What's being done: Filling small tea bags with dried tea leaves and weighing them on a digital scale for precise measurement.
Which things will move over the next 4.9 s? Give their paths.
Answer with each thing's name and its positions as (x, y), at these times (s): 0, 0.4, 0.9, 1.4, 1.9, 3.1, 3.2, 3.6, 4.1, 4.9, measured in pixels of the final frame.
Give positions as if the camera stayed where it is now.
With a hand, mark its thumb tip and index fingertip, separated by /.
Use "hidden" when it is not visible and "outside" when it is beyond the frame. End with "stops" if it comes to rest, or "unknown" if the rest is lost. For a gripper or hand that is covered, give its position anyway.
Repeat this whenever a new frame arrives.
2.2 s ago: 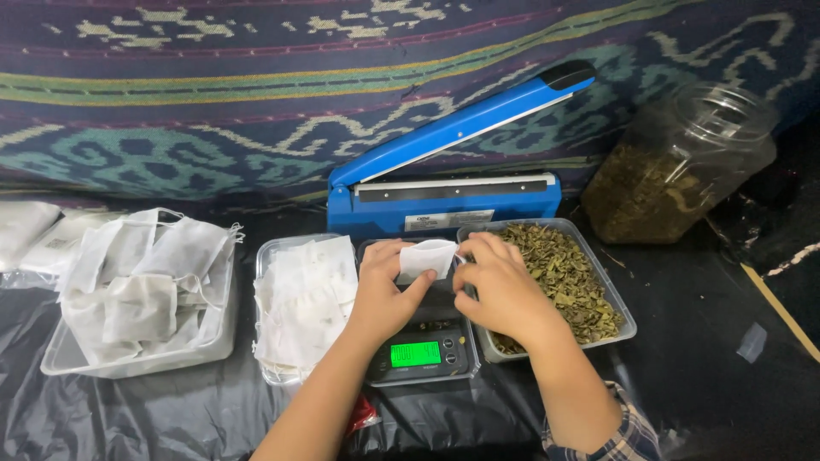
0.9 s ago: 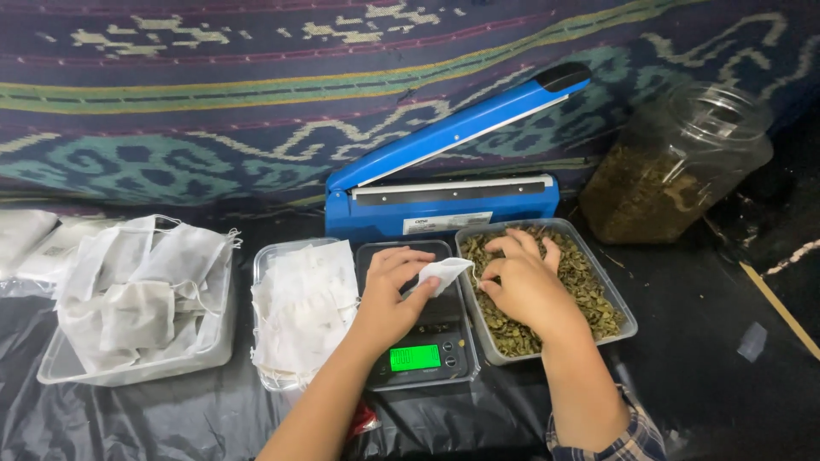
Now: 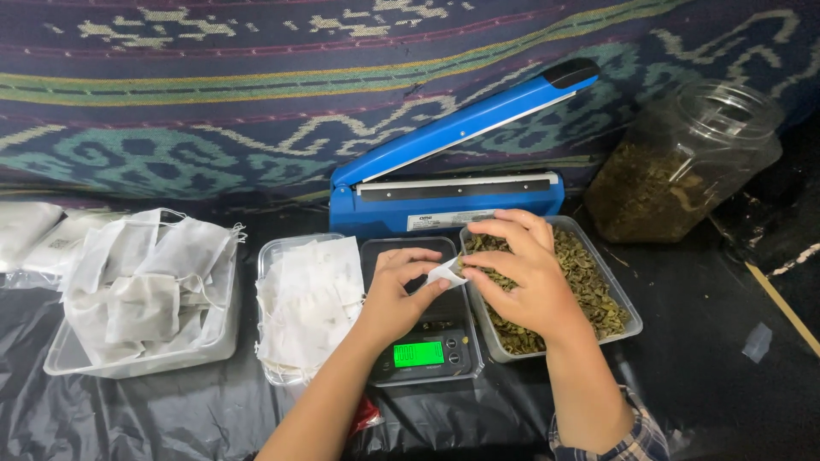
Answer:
right hand: (469, 266)/(465, 263) (463, 271)/(467, 257) (467, 267)/(468, 275) (487, 282)/(487, 282) (503, 236)/(496, 238) (468, 269)/(458, 263) (468, 269)/(458, 253) (465, 274)/(460, 273) (467, 274)/(459, 272) (489, 287)/(487, 285)

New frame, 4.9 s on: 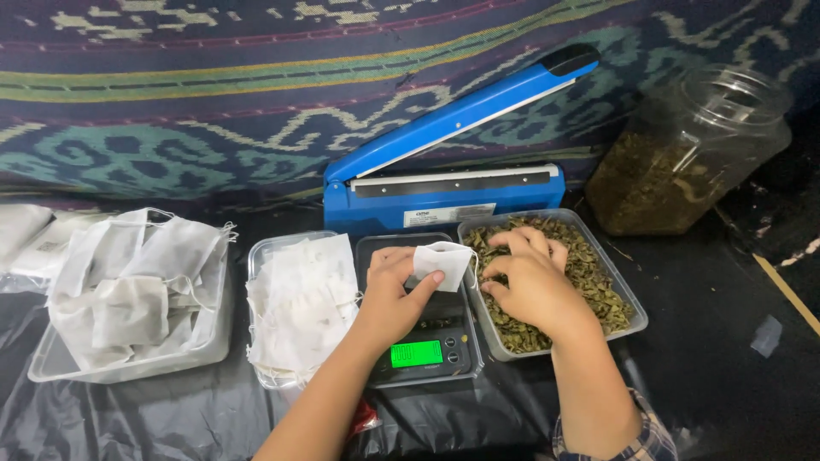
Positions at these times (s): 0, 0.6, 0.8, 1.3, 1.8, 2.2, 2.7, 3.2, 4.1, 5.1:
small white drawstring tea bag: (442, 264) (447, 275) (446, 280) (445, 279) (446, 280) (447, 279) (448, 270) (450, 272) (450, 283) (455, 276)
left hand: (441, 278)/(439, 269) (448, 285)/(444, 275) (449, 289)/(444, 281) (448, 289)/(443, 280) (454, 295)/(449, 282) (452, 299)/(446, 284) (441, 285)/(442, 279) (443, 288)/(443, 281) (447, 294)/(444, 288) (450, 294)/(446, 285)
right hand: (488, 284)/(486, 282) (477, 257)/(475, 257) (466, 266)/(460, 262) (467, 263)/(456, 256) (466, 271)/(459, 270) (464, 270)/(459, 272) (487, 285)/(490, 287) (504, 234)/(503, 231) (462, 272)/(461, 267) (482, 263)/(464, 257)

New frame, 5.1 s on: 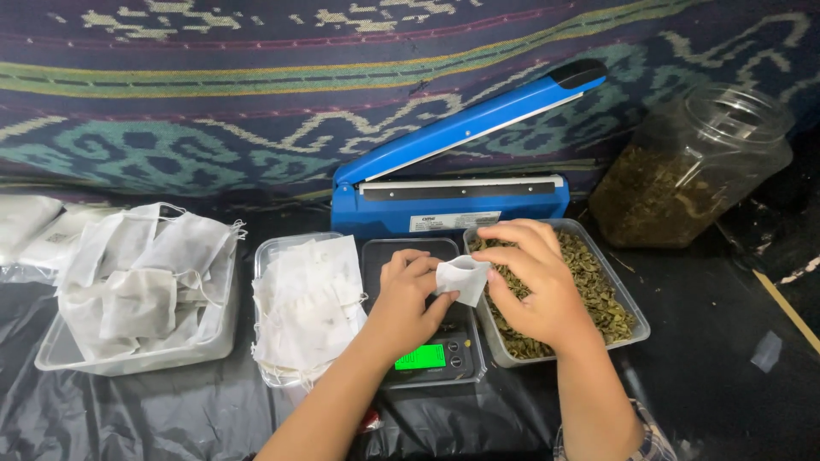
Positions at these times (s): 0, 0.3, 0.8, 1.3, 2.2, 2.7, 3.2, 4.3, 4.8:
right hand: (489, 266)/(472, 260) (483, 270)/(475, 272) (499, 271)/(500, 257) (510, 257)/(512, 257) (482, 275)/(477, 277) (479, 281)/(474, 287) (476, 277)/(475, 276) (492, 295)/(495, 282) (512, 257)/(515, 256)

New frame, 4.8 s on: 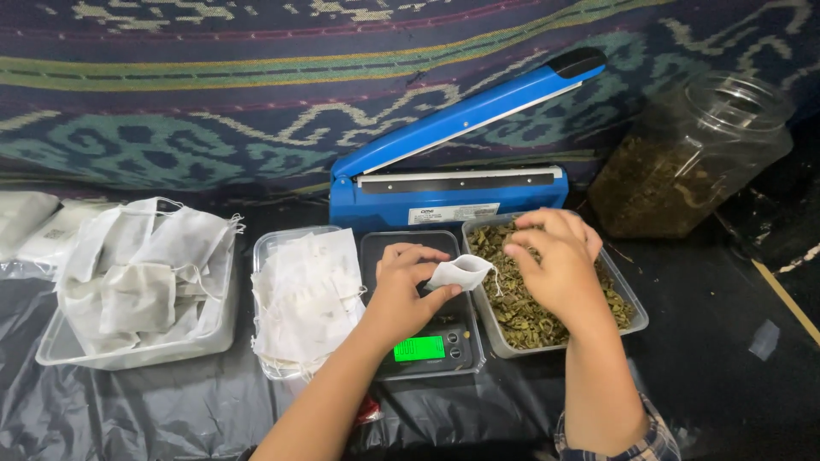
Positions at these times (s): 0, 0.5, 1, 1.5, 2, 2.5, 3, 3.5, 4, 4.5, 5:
right hand: (509, 248)/(513, 248) (478, 263)/(479, 262) (472, 269)/(476, 261) (477, 263)/(472, 265) (502, 259)/(500, 251) (501, 266)/(505, 272) (481, 257)/(473, 255) (492, 279)/(488, 268) (495, 272)/(497, 277) (496, 242)/(494, 246) (478, 258)/(469, 260)

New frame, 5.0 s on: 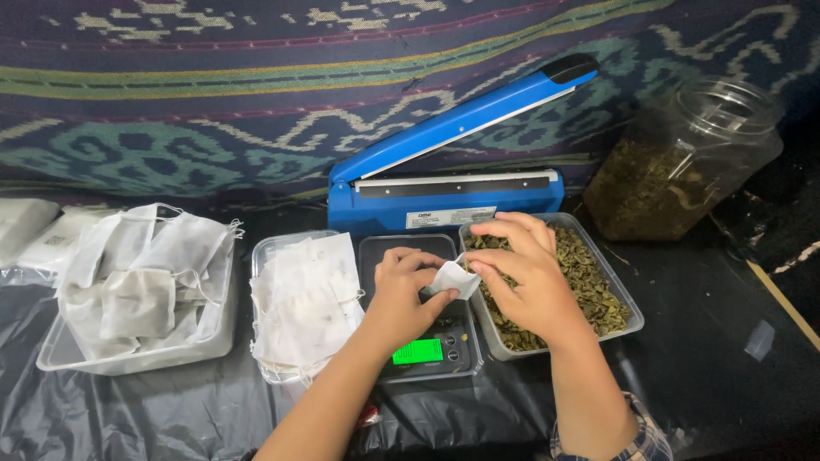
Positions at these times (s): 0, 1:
left hand: (454, 297)/(446, 288) (466, 304)/(459, 272)
right hand: (474, 261)/(465, 263) (464, 280)/(458, 281)

